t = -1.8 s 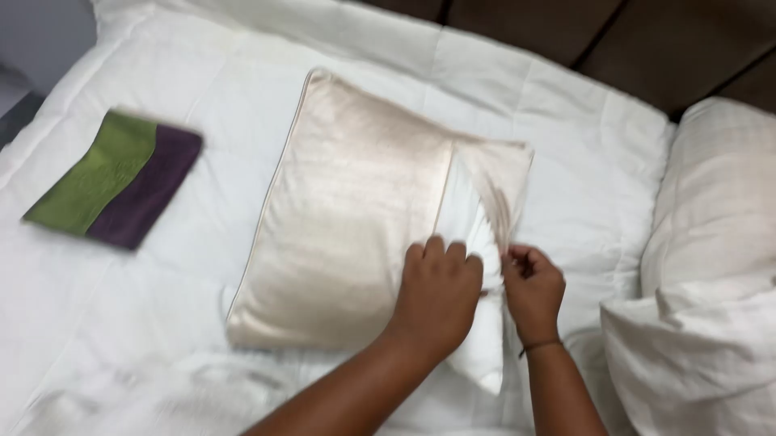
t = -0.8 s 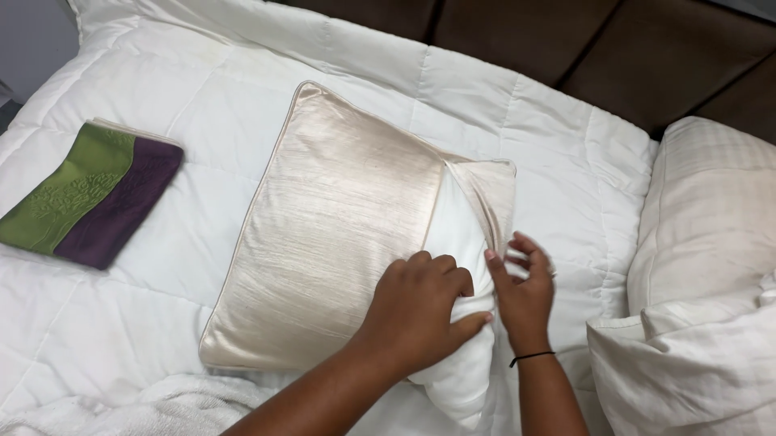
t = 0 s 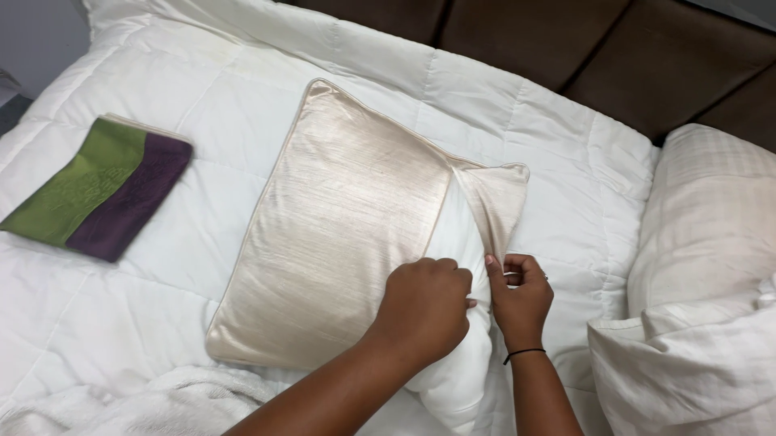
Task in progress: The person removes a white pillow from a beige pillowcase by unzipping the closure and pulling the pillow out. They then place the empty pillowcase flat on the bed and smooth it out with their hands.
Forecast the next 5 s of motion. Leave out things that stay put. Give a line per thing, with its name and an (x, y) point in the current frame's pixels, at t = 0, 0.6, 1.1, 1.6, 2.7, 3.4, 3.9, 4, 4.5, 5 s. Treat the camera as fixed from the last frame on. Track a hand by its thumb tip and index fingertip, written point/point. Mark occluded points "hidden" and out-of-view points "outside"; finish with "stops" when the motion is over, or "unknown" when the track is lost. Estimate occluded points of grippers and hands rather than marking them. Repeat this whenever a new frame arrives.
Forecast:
beige satin pillowcase: (346, 228) (348, 232) (343, 229) (332, 234) (329, 237) (332, 239) (326, 237) (328, 237) (325, 241) (337, 241)
white pillow insert: (468, 312) (462, 303) (460, 303) (450, 308) (447, 312) (451, 320) (455, 320) (455, 324) (447, 327) (449, 315)
left hand: (471, 303)/(456, 305) (474, 317)/(455, 316) (480, 313)/(461, 300) (454, 283)/(439, 274) (461, 275)/(458, 272) (464, 301)/(463, 294) (459, 289)/(452, 263) (460, 279)/(454, 276) (466, 288)/(455, 280) (475, 286)/(461, 281)
right hand: (487, 258)/(499, 266) (496, 261)/(505, 269) (476, 252)/(483, 268) (466, 249)/(463, 259) (497, 258)/(503, 263) (487, 256)/(489, 287) (474, 252)/(484, 271) (472, 251)/(479, 272) (491, 246)/(496, 241) (525, 274)/(543, 269)

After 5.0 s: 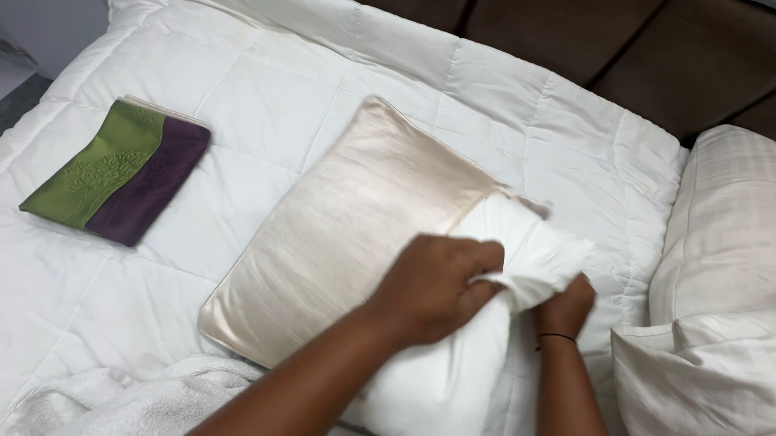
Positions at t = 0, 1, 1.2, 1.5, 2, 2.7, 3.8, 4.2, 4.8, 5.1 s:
beige satin pillowcase: (352, 230) (339, 227) (380, 291) (361, 244) (374, 247) (370, 252) (370, 246) (365, 251) (385, 204) (386, 206)
white pillow insert: (473, 315) (473, 293) (479, 294) (476, 293) (489, 299) (496, 297) (500, 297) (494, 290) (511, 241) (511, 245)
left hand: (501, 286)/(486, 280) (477, 253)/(480, 230) (426, 215)/(416, 195) (319, 245)/(272, 220) (290, 199)/(272, 217) (273, 195)/(275, 217) (276, 235)/(267, 256) (258, 341)/(258, 318) (282, 185)/(280, 220) (286, 191)/(270, 228)
right hand: (545, 272)/(564, 268) (511, 224)/(514, 230) (508, 238)/(528, 247) (465, 288)/(520, 273) (520, 274)/(504, 281) (543, 267)/(515, 300) (550, 278)/(542, 297) (487, 364)/(496, 323) (539, 266)/(535, 286) (542, 265)/(536, 292)

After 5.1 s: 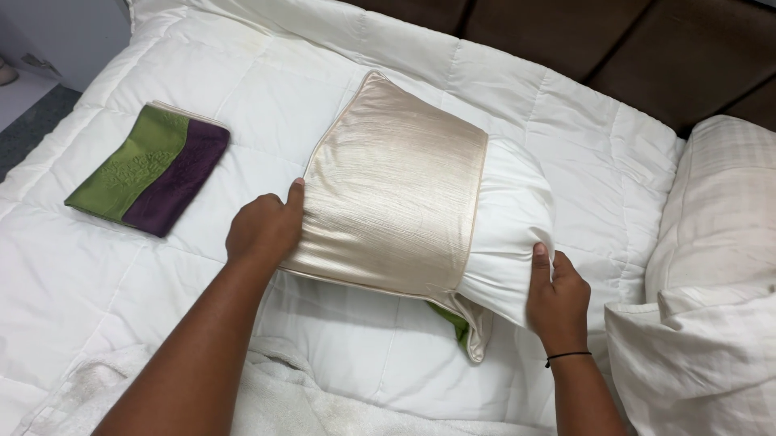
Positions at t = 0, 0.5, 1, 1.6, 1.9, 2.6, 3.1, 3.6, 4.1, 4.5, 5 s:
beige satin pillowcase: (390, 196) (381, 202) (390, 205) (381, 209) (371, 215) (380, 218) (382, 212) (373, 225) (381, 228) (370, 240) (357, 248)
white pillow insert: (509, 230) (502, 236) (500, 246) (500, 243) (500, 251) (497, 257) (502, 255) (504, 267) (504, 277) (489, 298) (499, 294)
left hand: (299, 182)/(284, 218) (275, 203)/(263, 242) (325, 196)/(314, 214) (289, 188)/(281, 206) (288, 188)/(274, 205) (306, 200)/(297, 231) (302, 191)/(287, 230) (284, 202)/(265, 242) (337, 197)/(319, 201) (319, 187)/(316, 218) (287, 181)/(278, 195)
right hand: (538, 247)/(534, 273) (554, 254)/(546, 270) (531, 248)/(533, 263) (552, 248)/(541, 279) (567, 252)/(554, 271) (547, 253)/(568, 273) (556, 246)/(557, 295) (579, 254)/(574, 285) (591, 243)/(572, 247) (554, 243)/(541, 256) (569, 251)/(556, 262)

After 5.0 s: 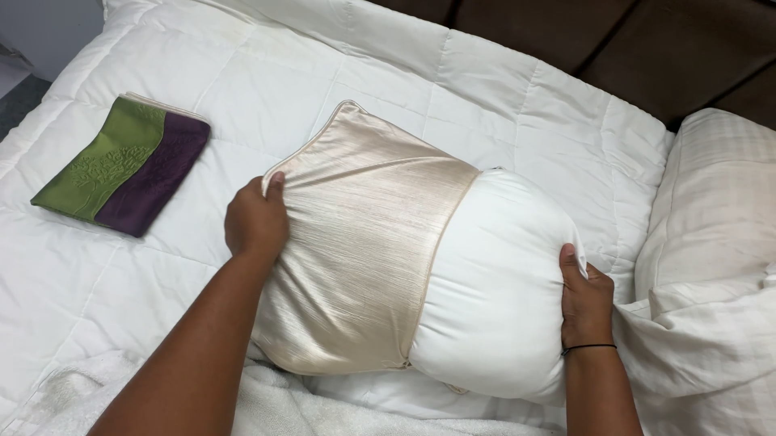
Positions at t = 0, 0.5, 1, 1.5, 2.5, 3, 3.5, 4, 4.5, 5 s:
beige satin pillowcase: (352, 242) (347, 249) (364, 245) (382, 229) (381, 231) (364, 231) (361, 237) (355, 247) (360, 242) (349, 242)
white pillow insert: (495, 288) (496, 293) (492, 294) (513, 309) (515, 317) (510, 309) (500, 300) (499, 303) (501, 304) (494, 301)
left hand: (278, 174)/(270, 188) (294, 184)/(266, 178) (341, 165)/(327, 177) (339, 136)/(356, 162) (292, 112)/(309, 127) (261, 118)/(280, 133) (351, 145)/(321, 91) (329, 139)/(322, 168) (304, 129)/(294, 155) (299, 133)/(288, 156)
right hand: (566, 245)/(553, 256) (579, 250)/(567, 265) (599, 232)/(576, 235) (605, 230)/(553, 234) (601, 228)/(595, 223) (609, 229)/(602, 229) (574, 246)/(592, 211) (583, 245)/(601, 222) (586, 241)/(599, 235) (585, 240)/(599, 230)

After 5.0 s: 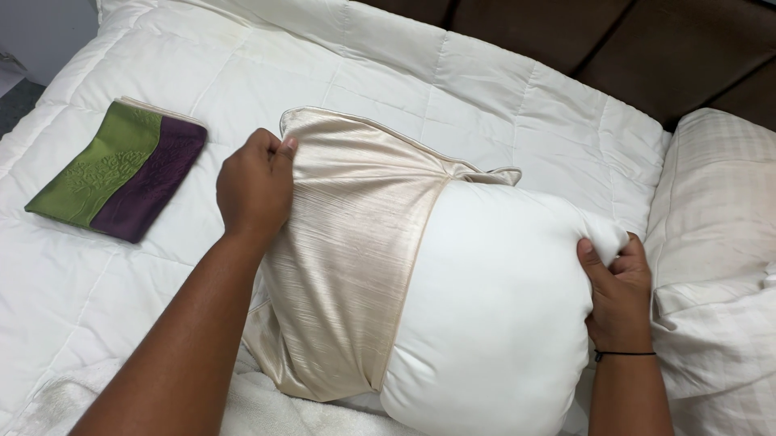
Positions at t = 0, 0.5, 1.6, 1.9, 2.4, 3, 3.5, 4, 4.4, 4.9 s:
white pillow insert: (491, 305) (480, 300) (482, 286) (478, 291) (483, 280) (477, 278) (487, 280) (489, 284) (490, 282) (478, 287)
left hand: (294, 139)/(283, 163) (325, 179)/(305, 206) (308, 169)/(289, 179) (305, 194)/(280, 228) (358, 247)/(312, 238) (330, 247)/(296, 262) (335, 241)/(314, 272) (312, 233)/(295, 271) (299, 229)/(279, 265) (314, 244)/(273, 255)
right hand: (581, 244)/(595, 233) (537, 249)/(561, 269) (579, 241)/(583, 250) (558, 256)/(557, 282) (552, 284)/(568, 287) (549, 295)/(575, 301) (561, 290)/(576, 295) (563, 285)/(578, 286) (566, 287)/(580, 288) (566, 287)/(574, 301)

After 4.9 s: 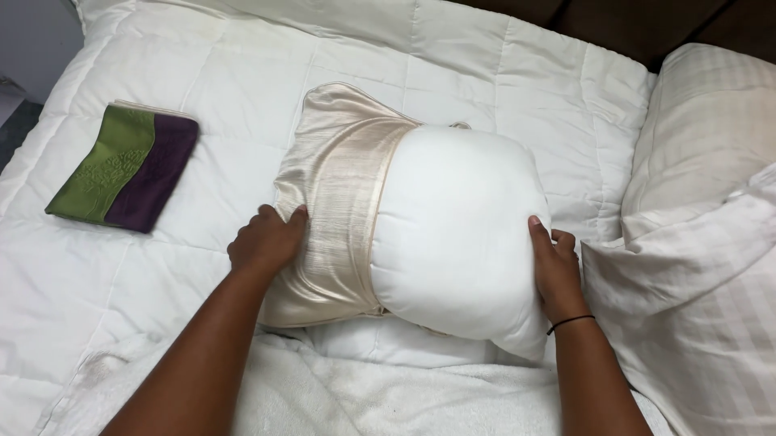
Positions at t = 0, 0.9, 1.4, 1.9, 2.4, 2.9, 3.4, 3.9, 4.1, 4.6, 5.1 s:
beige satin pillowcase: (333, 208) (333, 204) (329, 203) (327, 204) (335, 213) (335, 216) (323, 212) (323, 220) (320, 218) (324, 210) (325, 206)
white pillow insert: (458, 234) (461, 226) (462, 225) (461, 229) (450, 242) (452, 245) (450, 251) (451, 254) (450, 252) (450, 235) (451, 235)
left hand: (304, 209)/(271, 224) (301, 198)/(288, 234) (288, 191)/(269, 230) (299, 210)/(275, 239) (322, 204)/(301, 226) (306, 203)/(287, 234) (298, 196)/(271, 220) (297, 249)/(291, 257) (283, 316)/(290, 292) (286, 266)/(287, 263) (269, 260)/(268, 246)
right hand: (533, 221)/(547, 237) (523, 226)/(531, 226) (533, 222)/(539, 233) (544, 223)/(547, 238) (512, 231)/(535, 236) (528, 226)/(539, 252) (545, 223)/(555, 252) (549, 232)/(547, 249) (514, 321)/(525, 295) (534, 282)/(535, 264) (547, 279)/(544, 259)

